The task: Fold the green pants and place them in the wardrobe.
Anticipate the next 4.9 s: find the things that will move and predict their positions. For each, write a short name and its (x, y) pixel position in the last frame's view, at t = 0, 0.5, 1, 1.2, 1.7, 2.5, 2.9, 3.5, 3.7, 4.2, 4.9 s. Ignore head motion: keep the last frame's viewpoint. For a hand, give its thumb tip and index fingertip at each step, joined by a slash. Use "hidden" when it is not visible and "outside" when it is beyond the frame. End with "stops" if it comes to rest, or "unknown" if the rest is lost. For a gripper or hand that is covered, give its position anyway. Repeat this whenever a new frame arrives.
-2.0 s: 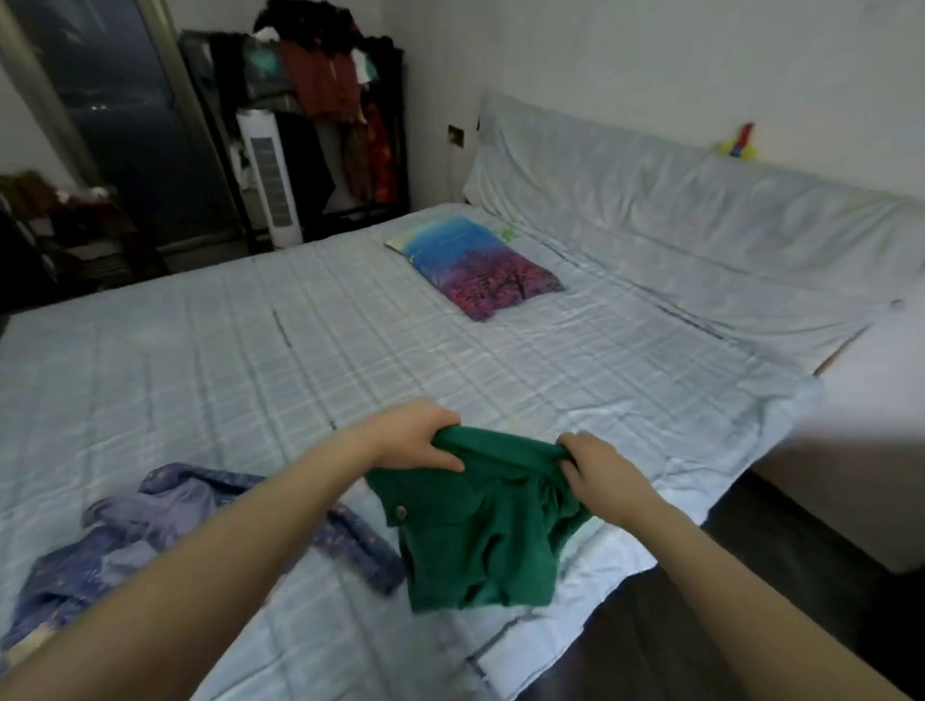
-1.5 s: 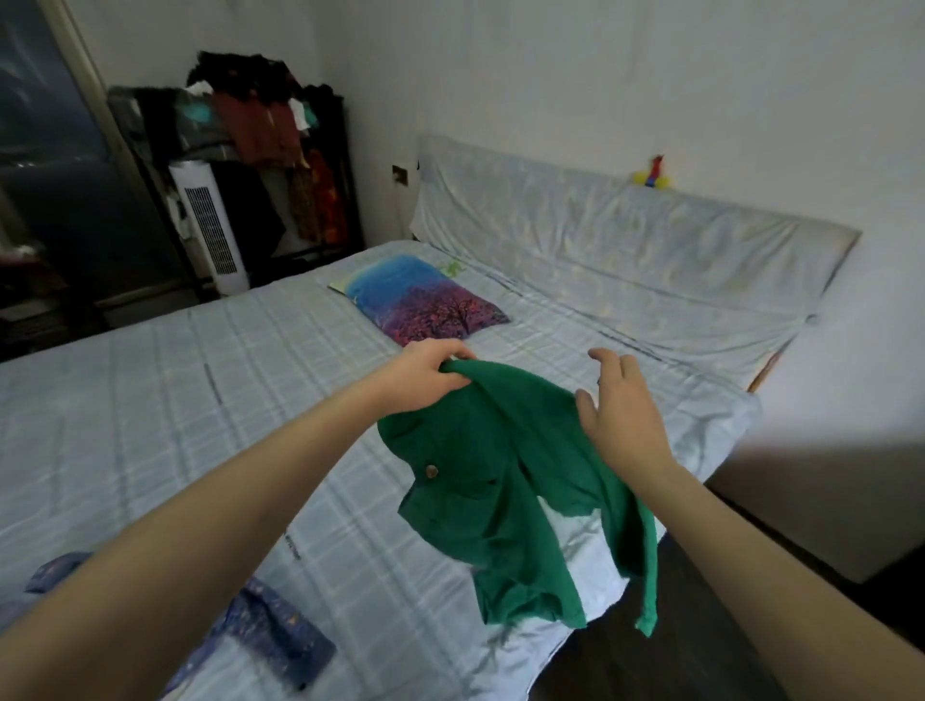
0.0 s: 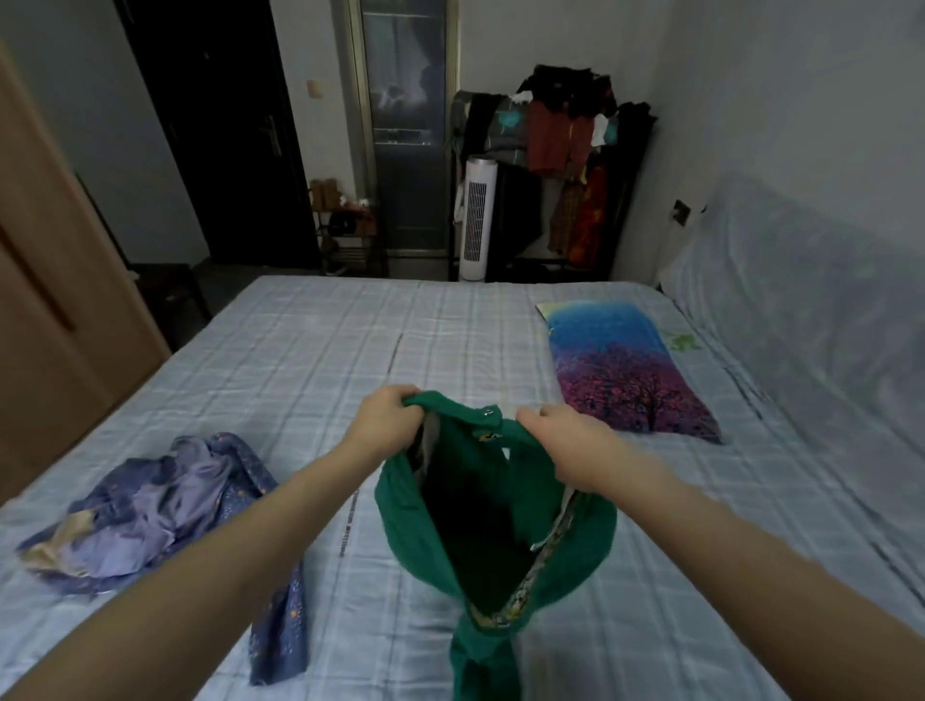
green pants: (494, 535) (490, 522) (485, 505) (487, 522) (483, 527) (470, 574) (465, 519) (499, 150) (496, 243) (479, 497) (480, 541)
left hand: (409, 414)/(433, 415) (341, 379)/(344, 378) (389, 423)/(391, 386) (370, 465)/(388, 433) (353, 418)/(356, 429) (357, 555)/(343, 549) (377, 460)/(376, 455) (404, 89)/(413, 80) (408, 233)/(417, 222) (385, 577)/(409, 571) (367, 650)/(408, 620)
right hand: (561, 454)/(529, 426) (631, 433)/(621, 421) (597, 417)/(582, 404) (581, 460)/(573, 441) (588, 441)/(575, 426) (560, 543)/(579, 537) (543, 455)/(543, 461) (614, 107)/(615, 113) (587, 243)/(595, 243) (582, 647)/(566, 621) (587, 695)/(584, 674)

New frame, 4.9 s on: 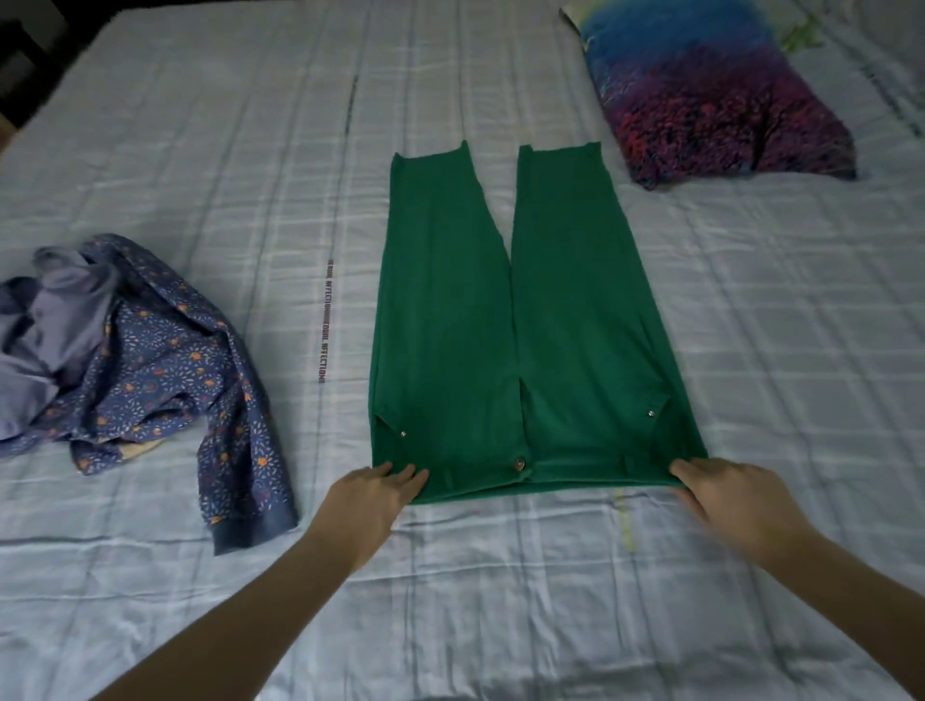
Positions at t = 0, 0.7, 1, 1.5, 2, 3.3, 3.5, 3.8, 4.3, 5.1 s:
green pants: (523, 340) (551, 433) (552, 436) (550, 433) (550, 421) (624, 411) (616, 407) (611, 402) (602, 388) (603, 350)
left hand: (377, 495)/(431, 452) (386, 643)/(452, 584) (403, 669)/(441, 605) (350, 668)/(410, 632) (423, 524)/(405, 509) (748, 540)/(734, 514) (684, 462)/(692, 459) (541, 389)/(549, 378) (487, 297)/(494, 305) (549, 230)/(536, 227)
right hand: (694, 514)/(694, 492) (792, 693)/(755, 656) (730, 686)/(725, 605) outside/(434, 669) (443, 618)/(452, 619) (740, 660)/(748, 604) (734, 628)/(704, 568) (641, 487)/(635, 473) (601, 317)/(633, 298) (615, 221)/(605, 246)

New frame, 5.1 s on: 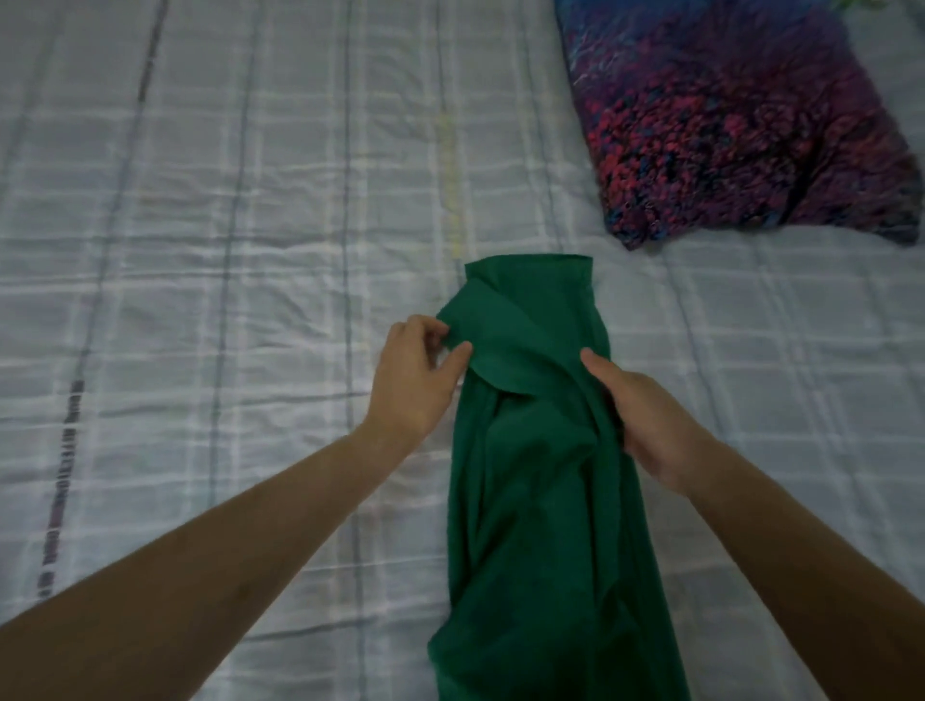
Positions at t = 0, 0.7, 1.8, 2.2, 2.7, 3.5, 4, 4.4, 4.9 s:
green pants: (542, 535) (541, 524) (548, 517) (530, 540) (522, 550) (522, 550) (518, 526) (516, 518) (524, 525)
left hand: (466, 343)/(447, 330) (481, 352)/(512, 304) (494, 263)/(499, 248) (463, 292)/(443, 248) (436, 561)/(429, 569) outside outside outside outside
right hand: (574, 354)/(556, 378) (592, 295)/(589, 280) (606, 258)/(631, 248) (596, 280)/(617, 246) (572, 519)/(590, 453) outside outside outside outside

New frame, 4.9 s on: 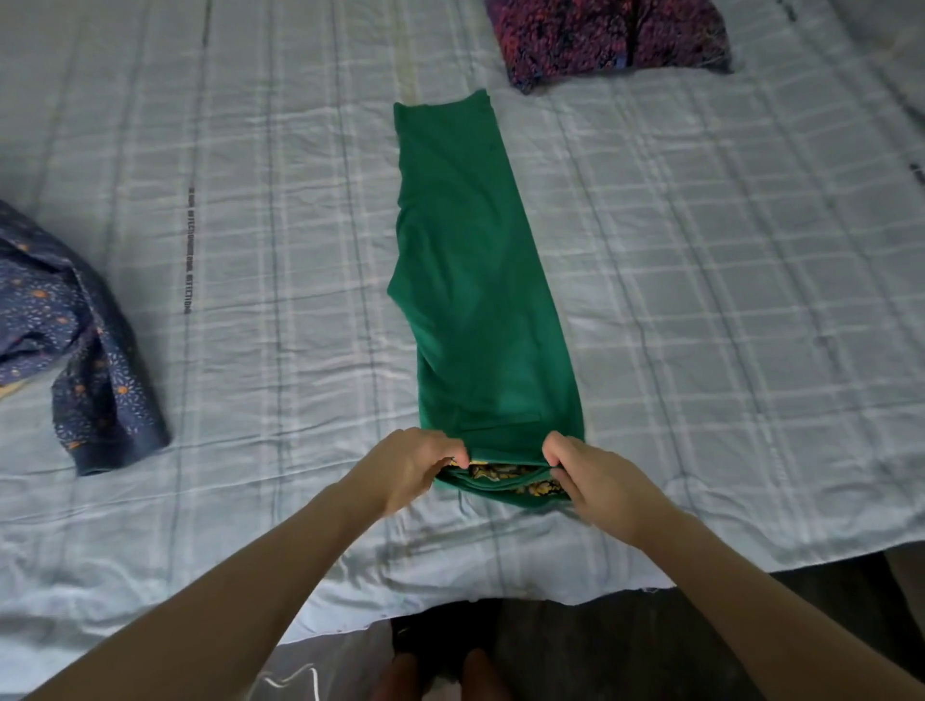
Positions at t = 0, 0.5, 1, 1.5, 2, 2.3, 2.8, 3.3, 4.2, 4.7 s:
green pants: (477, 296) (474, 296) (472, 300) (472, 299) (470, 300) (472, 293) (483, 149) (430, 135) (457, 387) (454, 389)
left hand: (446, 460)/(462, 468) (466, 479)/(468, 472) (463, 485)/(472, 469) (461, 465)/(485, 445) (463, 488)/(470, 470) (431, 462)/(450, 465) outside unknown
right hand: (557, 470)/(561, 471) (548, 492)/(547, 467) (560, 468)/(558, 461) (583, 477)/(560, 456) (569, 521)/(567, 492) (594, 507)/(574, 482) outside unknown

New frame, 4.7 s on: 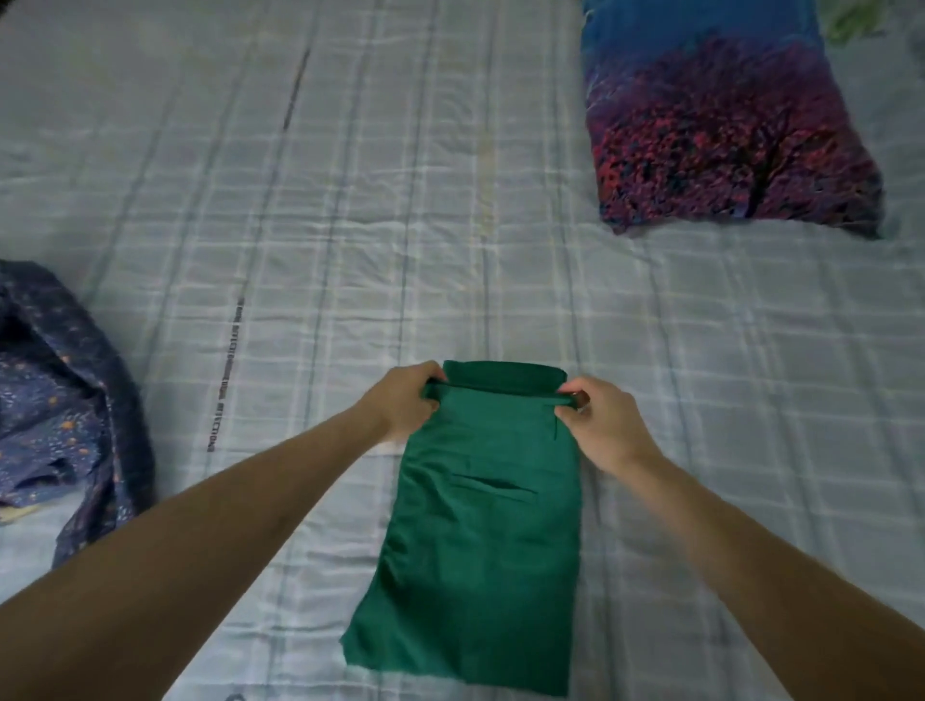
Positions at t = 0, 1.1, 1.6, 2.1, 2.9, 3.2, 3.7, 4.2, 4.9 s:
green pants: (480, 535) (484, 490) (441, 428) (409, 654) (428, 565) (428, 558) (430, 559) (416, 581) hidden
left hand: (430, 398)/(445, 386) (469, 374)/(473, 355) (385, 394)/(376, 370) outside (391, 486)/(398, 474) (361, 463)/(371, 477) (349, 469)/(354, 476) (388, 553)/(395, 508) unknown
right hand: (559, 407)/(557, 395) (529, 380)/(535, 362) (509, 447)/(523, 422) outside (481, 516)/(492, 495) (452, 515)/(469, 472) (454, 524)/(471, 489) (443, 565)/(456, 527) unknown

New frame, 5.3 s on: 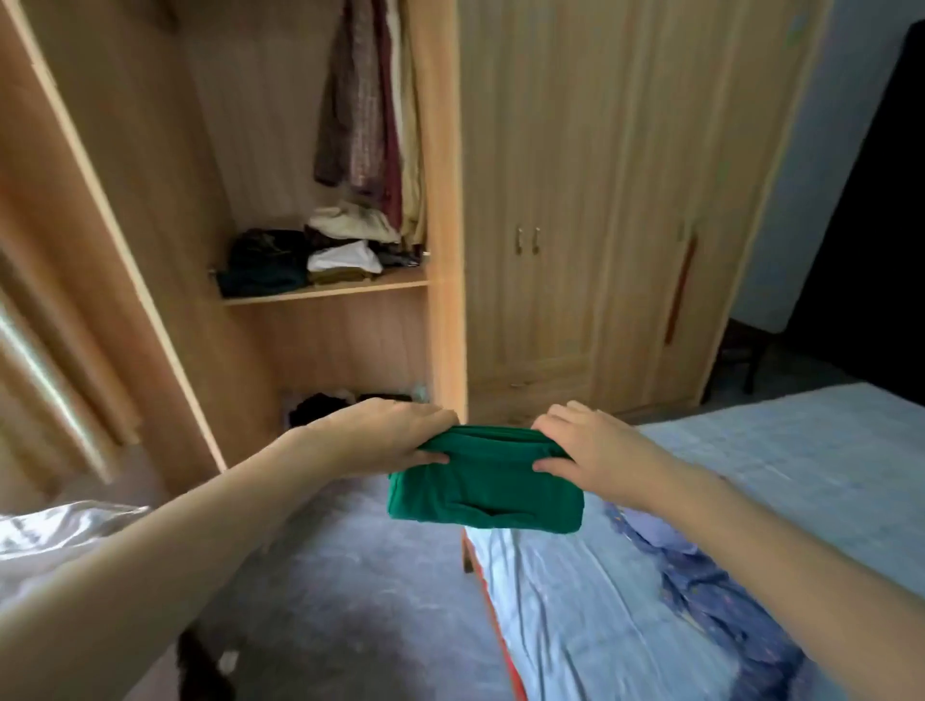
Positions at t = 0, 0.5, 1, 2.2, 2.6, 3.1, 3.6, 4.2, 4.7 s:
green pants: (488, 478) (281, 433) (331, 329) (295, 265) (288, 249) (260, 223) (263, 275) stops
left hand: (452, 457)/(451, 435) (237, 417)/(233, 402) (305, 314)/(301, 307) (276, 249)/(278, 247) (270, 238)/(274, 233) (233, 230)/(241, 217) (247, 295)/(248, 277) (257, 269)/(254, 264) (256, 264)/(250, 254)
right hand: (529, 462)/(534, 435) (308, 399)/(308, 380) (349, 303)/(350, 297) (306, 246)/(305, 241) (299, 233)/(295, 233) (278, 223)/(274, 214) (284, 280)/(273, 274) (267, 271)/(269, 265) (271, 259)/(272, 248)

